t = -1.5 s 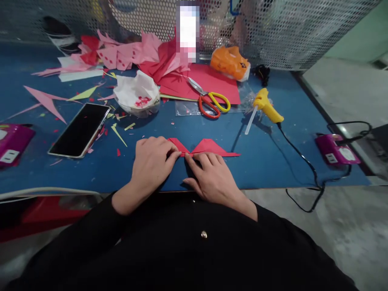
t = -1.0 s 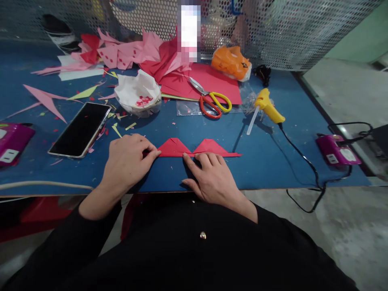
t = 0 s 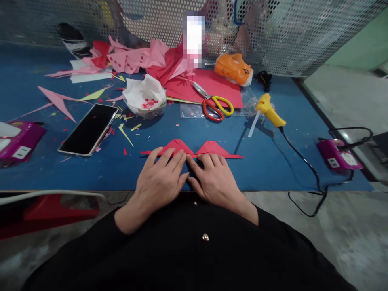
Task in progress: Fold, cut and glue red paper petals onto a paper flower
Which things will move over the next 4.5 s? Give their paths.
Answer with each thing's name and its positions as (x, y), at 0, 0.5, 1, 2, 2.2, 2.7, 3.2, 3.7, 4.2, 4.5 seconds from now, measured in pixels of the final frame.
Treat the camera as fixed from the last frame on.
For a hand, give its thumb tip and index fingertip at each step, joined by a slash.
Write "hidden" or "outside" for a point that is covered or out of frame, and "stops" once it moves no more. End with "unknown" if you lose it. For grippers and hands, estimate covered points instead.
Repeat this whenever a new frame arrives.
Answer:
yellow hot glue gun: (267, 109) (267, 109) (267, 109) (282, 110) (242, 156) (232, 173) (225, 172) stops
left hand: (186, 172)/(188, 156) (148, 170)/(151, 154) (179, 169)/(180, 154) (180, 160)/(186, 159) (183, 163)/(190, 162) (184, 167)/(190, 163) stops
right hand: (187, 177)/(187, 155) (189, 177)/(188, 156) (234, 153)/(224, 144) (264, 120)/(263, 112) (231, 168)/(228, 162) (224, 181)/(227, 181) (219, 178)/(225, 180) (218, 181)/(224, 182) (222, 180)/(226, 182) (223, 180)/(228, 184)

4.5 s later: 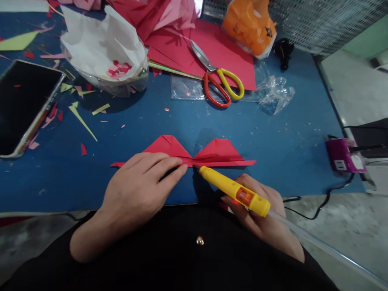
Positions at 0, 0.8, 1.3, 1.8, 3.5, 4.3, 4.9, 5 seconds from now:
yellow hot glue gun: (236, 191) (259, 191) (271, 194) (282, 194) (291, 178) (228, 186) (182, 192) (178, 192)
left hand: (177, 176)/(186, 167) (175, 175)/(187, 169) (175, 176)/(186, 167) (174, 176)/(189, 167) (175, 176)/(191, 168) (167, 174)/(177, 166) (126, 184)/(134, 175) (127, 184)/(133, 174)
right hand: (227, 193)/(233, 197) (244, 194)/(244, 191) (255, 194)/(255, 192) (267, 194)/(268, 196) (282, 187)/(304, 215) unknown

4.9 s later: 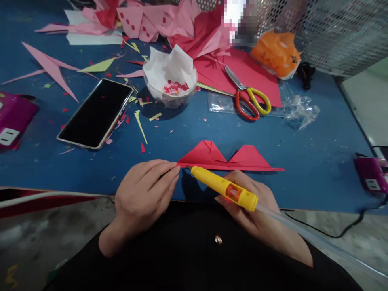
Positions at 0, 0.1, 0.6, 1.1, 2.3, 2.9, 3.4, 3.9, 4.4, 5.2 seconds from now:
yellow hot glue gun: (226, 188) (222, 188) (218, 187) (218, 186) (220, 187) (257, 176) (348, 121) (320, 110) (335, 113) (335, 113)
left hand: (173, 178)/(183, 170) (173, 178)/(181, 170) (173, 179)/(181, 170) (175, 178)/(180, 169) (174, 178)/(180, 170) (173, 177)/(180, 170) (171, 169)/(175, 163) (179, 166)/(182, 160) (218, 165)/(217, 167) (222, 164)/(220, 164)
right hand: (219, 193)/(224, 194) (216, 192)/(221, 192) (212, 192)/(219, 192) (213, 191)/(219, 191) (216, 192)/(224, 194) (243, 186)/(240, 196) (325, 130)/(321, 129) (322, 115)/(323, 110) (244, 163)/(238, 165) (240, 158)/(237, 162)

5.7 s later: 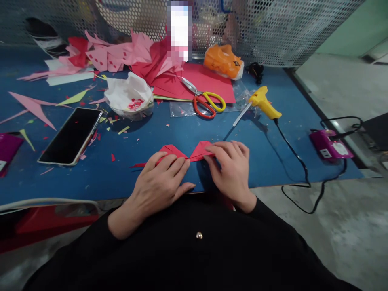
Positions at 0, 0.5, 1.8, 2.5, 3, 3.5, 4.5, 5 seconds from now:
folded red paper piece: (189, 158) (189, 156) (189, 158) (188, 159) (189, 158) (190, 158) (163, 162) (161, 163)
left hand: (194, 181)/(190, 161) (193, 179)/(191, 162) (191, 186)/(188, 165) (171, 188)/(168, 167) (189, 190)/(187, 166) (179, 187)/(173, 165) (177, 185)/(175, 167) (167, 188)/(162, 168)
right hand: (208, 154)/(205, 152) (191, 187)/(192, 162) (193, 184)/(194, 161) (195, 182)/(193, 162) (187, 190)/(188, 165) (215, 178)/(221, 155) (193, 185)/(194, 158) (183, 184)/(180, 164)

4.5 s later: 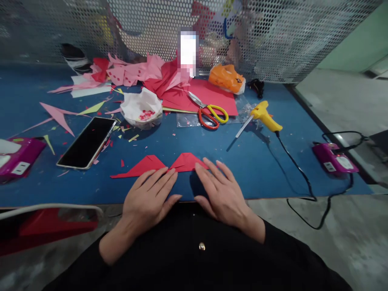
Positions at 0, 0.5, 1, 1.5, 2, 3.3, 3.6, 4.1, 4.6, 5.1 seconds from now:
folded red paper piece: (169, 167) (166, 169) (168, 167) (182, 154) (182, 155) (183, 155) (182, 156) (175, 154) (167, 154) (167, 155)
left hand: (182, 191)/(180, 173) (171, 193)/(167, 173) (166, 174)/(170, 167) (189, 178)/(188, 160) (189, 177)/(189, 160) (183, 177)/(178, 159) (163, 173)/(154, 156) (181, 179)/(177, 158) (176, 175)/(178, 160) (138, 172)/(135, 157)
right hand: (196, 191)/(198, 165) (187, 191)/(185, 170) (201, 166)/(197, 170) (197, 167)/(194, 155) (196, 173)/(198, 157) (204, 176)/(209, 157) (217, 175)/(221, 157) (207, 176)/(214, 155) (172, 186)/(177, 159) (205, 179)/(209, 158)

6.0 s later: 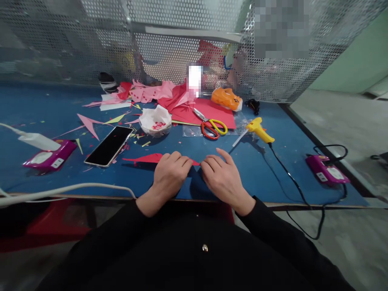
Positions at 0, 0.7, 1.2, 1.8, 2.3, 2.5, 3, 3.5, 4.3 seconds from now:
folded red paper piece: (173, 160) (190, 157) (189, 156) stops
left hand: (191, 163)/(190, 165) (189, 171)/(195, 163) (187, 181)/(191, 180) (185, 174)/(184, 177) (185, 173)/(182, 178) (185, 174)/(183, 178) (185, 173)/(182, 178) (185, 174)/(183, 174) (187, 195)/(190, 175)
right hand: (204, 166)/(201, 167) (204, 175)/(197, 167) (197, 179)/(194, 178) (196, 175)/(195, 177) (196, 175)/(197, 178) (196, 174)/(197, 178) (196, 174)/(198, 177) (196, 174)/(198, 178) (193, 187)/(189, 173)

